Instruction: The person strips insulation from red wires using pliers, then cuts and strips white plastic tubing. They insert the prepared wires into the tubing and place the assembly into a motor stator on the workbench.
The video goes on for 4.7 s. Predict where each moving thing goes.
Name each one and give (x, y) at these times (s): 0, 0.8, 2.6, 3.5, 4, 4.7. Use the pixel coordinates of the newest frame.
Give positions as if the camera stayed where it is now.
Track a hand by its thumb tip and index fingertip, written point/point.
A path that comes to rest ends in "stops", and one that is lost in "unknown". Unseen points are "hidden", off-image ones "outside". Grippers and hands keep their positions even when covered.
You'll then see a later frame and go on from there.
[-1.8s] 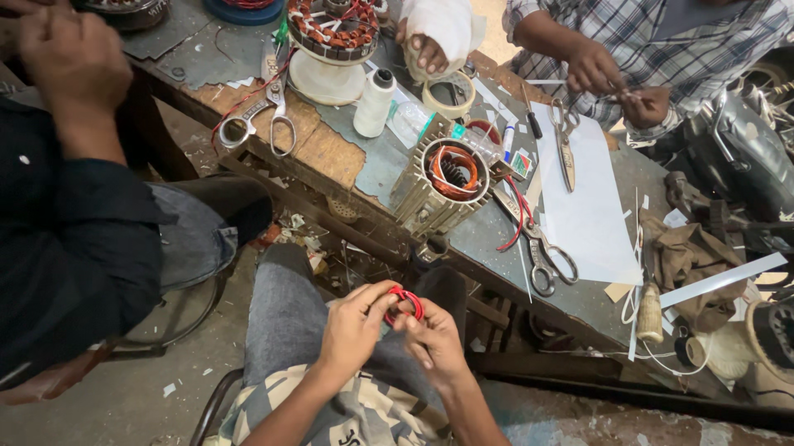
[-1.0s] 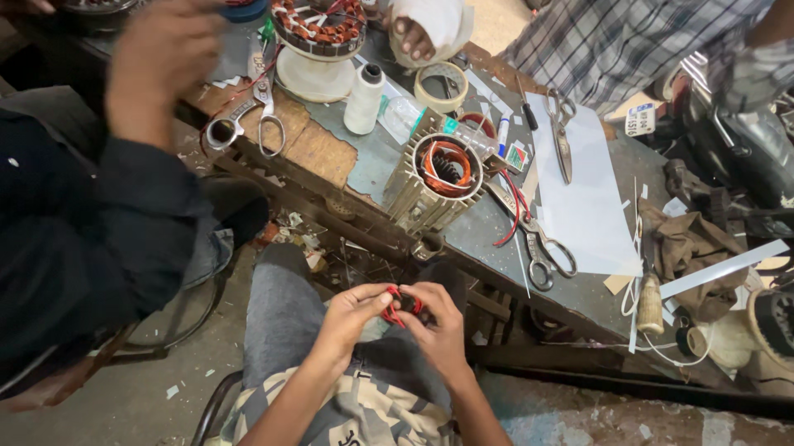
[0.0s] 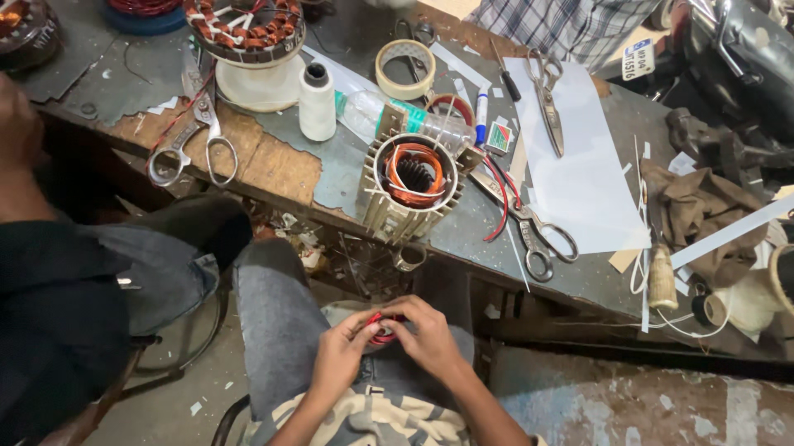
left hand: (375, 326)/(380, 314) (373, 330)/(373, 315) (373, 308)/(377, 301) (371, 300)/(381, 291) (347, 289)/(361, 279) (348, 290)/(357, 285)
right hand: (386, 323)/(386, 310) (387, 338)/(385, 315) outside (459, 370)/(451, 359) (583, 373)/(642, 351) (442, 300)/(450, 292)

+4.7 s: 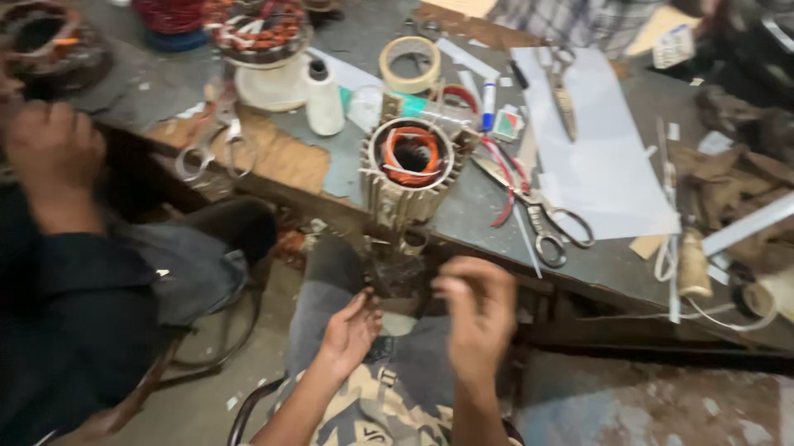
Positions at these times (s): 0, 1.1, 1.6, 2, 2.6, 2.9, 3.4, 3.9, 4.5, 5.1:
long white plastic tubing: (666, 235) (666, 235) (672, 255) (675, 265) (645, 284) (621, 292) (603, 336) (514, 354) (499, 364) (491, 360)
large dark-handled scissors: (531, 201) (531, 201) (531, 201) (531, 201) (531, 201) (531, 201) (531, 201) (531, 201) (531, 201) (568, 236)
left hand: (363, 288)/(372, 283) (414, 275)/(419, 272) (416, 272)/(421, 267) (417, 275)/(421, 270) (594, 316)/(604, 331) (586, 335)/(576, 346) (532, 432)/(541, 395) (502, 290)/(527, 283) (477, 334)/(485, 322) (453, 326)/(461, 306)
right hand: (448, 288)/(455, 280) (657, 276)/(662, 274) (660, 289)/(673, 290) (665, 296)/(676, 297) (616, 327)/(627, 318) (590, 363)/(607, 359) (568, 396)/(573, 370) (546, 412)/(543, 394) (576, 265)/(586, 237) (589, 293)/(601, 244)

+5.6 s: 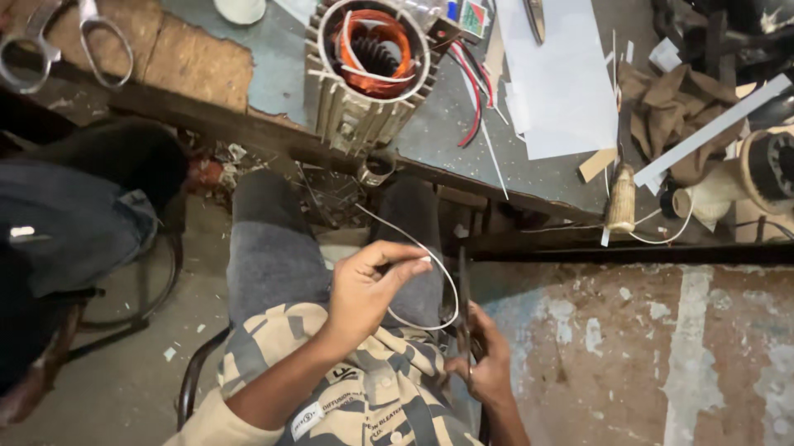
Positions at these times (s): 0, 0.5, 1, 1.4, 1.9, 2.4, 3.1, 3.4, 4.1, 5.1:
long white plastic tubing: (449, 282) (453, 284) (413, 324) (459, 292) (430, 260) (424, 68) (423, 69) (417, 159) (429, 214) (419, 220)
large dark-handled scissors: (464, 310) (441, 278) (455, 277) (502, 190) (485, 106) (485, 106) (485, 106) (485, 106) (485, 106) (432, 294)
left hand: (416, 264)/(420, 254) (400, 274)/(410, 260) (409, 261)/(413, 252) (410, 253)/(414, 241) (390, 236)/(390, 226) (355, 93)/(358, 64) (345, 87)/(340, 64) (388, 205)/(355, 153) (396, 216)/(397, 201) (405, 229)/(402, 212)
right hand: (443, 359)/(473, 303) (414, 344)/(439, 258) (435, 325)/(463, 263) (481, 235)/(518, 181) (464, 230)/(464, 183) (458, 86)/(460, 68) (443, 79)/(440, 70) (457, 156)/(459, 142) (483, 184)/(483, 164) (422, 356)/(431, 299)

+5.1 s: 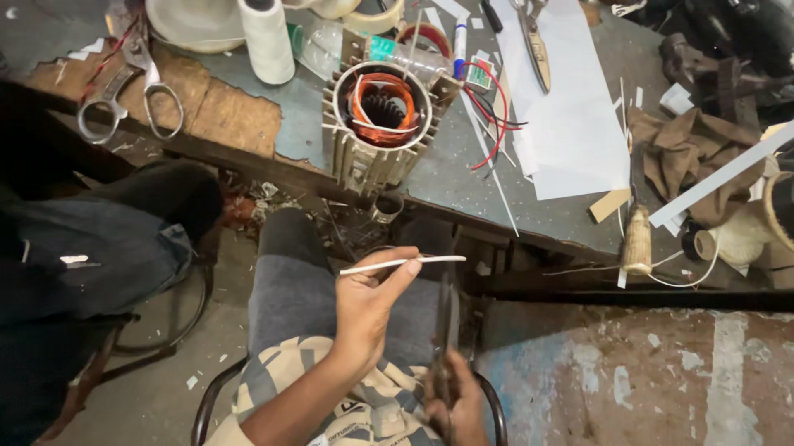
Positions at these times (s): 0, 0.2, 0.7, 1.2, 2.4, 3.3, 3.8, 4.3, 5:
long white plastic tubing: (428, 260) (445, 270) (423, 277) (402, 286) (438, 248) (440, 248) (448, 250) (441, 264) (452, 260)
large dark-handled scissors: (444, 334) (432, 323) (434, 302) (438, 323) (540, 277) (526, 273) (442, 315) (438, 294) (456, 308)
bunch of short white tubing pieces: hidden hidden hidden hidden (422, 269) (418, 274) (386, 250) (391, 270) (395, 263)
left hand: (414, 268)/(412, 252) (428, 278)/(426, 262) (431, 283)/(427, 267) (423, 293)/(424, 287) (446, 286)/(452, 275) (444, 287)/(449, 276) (416, 255)/(422, 244) (427, 270)/(427, 259) (422, 268)/(422, 267)
right hand: (433, 399)/(445, 340) (435, 402)/(426, 334) (423, 383)/(428, 304) (441, 410)/(424, 333) (471, 289)/(523, 256) (471, 290)/(516, 256) (438, 410)/(436, 322) (413, 371)/(427, 285) (445, 390)/(440, 308)

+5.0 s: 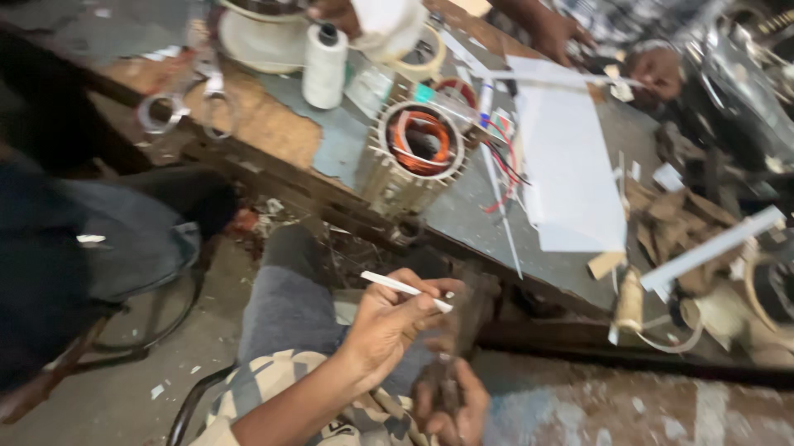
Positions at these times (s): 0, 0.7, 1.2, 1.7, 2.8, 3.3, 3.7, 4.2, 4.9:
long white plastic tubing: (457, 293) (467, 291) (456, 278) (471, 312) (404, 274) (388, 267) hidden hidden (464, 279)
large dark-handled scissors: (454, 341) (597, 331) (553, 322) (558, 323) (444, 316) (439, 327) (543, 348) (575, 306) (545, 313)
bunch of short white tubing pieces: (403, 289) (413, 291) (431, 303) (414, 290) (403, 301) (400, 287) (395, 274) (401, 279) (428, 290)
left hand: (429, 297)/(428, 296) (440, 305)/(445, 297) (450, 322)/(456, 309) (440, 308)/(447, 297) (441, 307)/(443, 293) (429, 294)/(424, 290) (422, 286)/(425, 283) (426, 292)/(436, 281) (448, 310)/(454, 297)
right hand: (436, 421)/(436, 341) (520, 323)/(600, 311) (476, 326)/(555, 297) (495, 338)/(567, 306) (419, 393)/(431, 316) (431, 416)/(416, 338) (468, 355)/(517, 313) (507, 322)/(561, 292) (476, 316)/(545, 286)

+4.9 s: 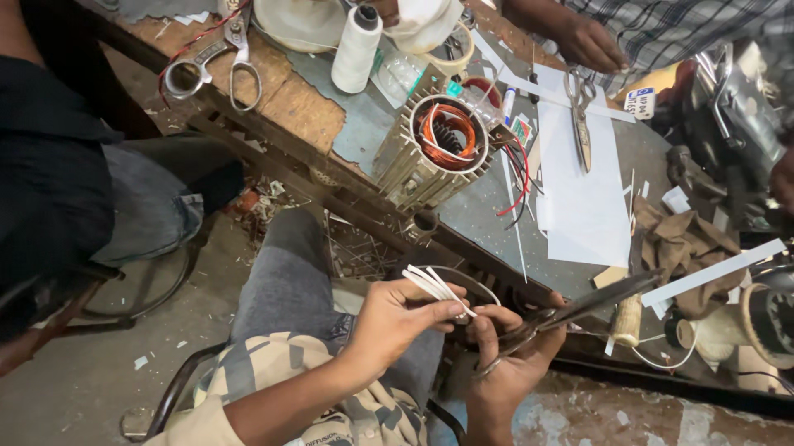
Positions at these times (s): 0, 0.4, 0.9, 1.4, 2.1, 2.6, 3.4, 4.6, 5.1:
long white plastic tubing: (471, 279) (468, 278) (464, 276) (466, 285) (453, 285) (432, 261) hidden hidden hidden
large dark-handled scissors: (548, 320) (546, 310) (545, 309) (559, 337) (438, 312) (435, 320) (501, 336) (561, 199) (539, 214)
bunch of short white tubing pieces: (434, 286) (435, 283) (437, 287) (406, 269) (399, 274) (401, 286) (425, 299) (305, 230) (350, 254)
left hand: (453, 308)/(460, 296) (455, 304)/(461, 293) (456, 309)/(462, 298) (427, 282)/(436, 273) (429, 284)/(438, 276) (433, 293)/(436, 282) (443, 306)/(449, 306) (333, 250)/(338, 236) (370, 277)/(377, 265)
right hand: (479, 316)/(550, 294) (477, 311)/(549, 287) (474, 313)/(544, 286) (481, 348)/(544, 315) (413, 385)/(428, 305) (409, 383)/(427, 314) (458, 344)/(495, 317) (543, 242)/(572, 213) (535, 172)/(548, 162)

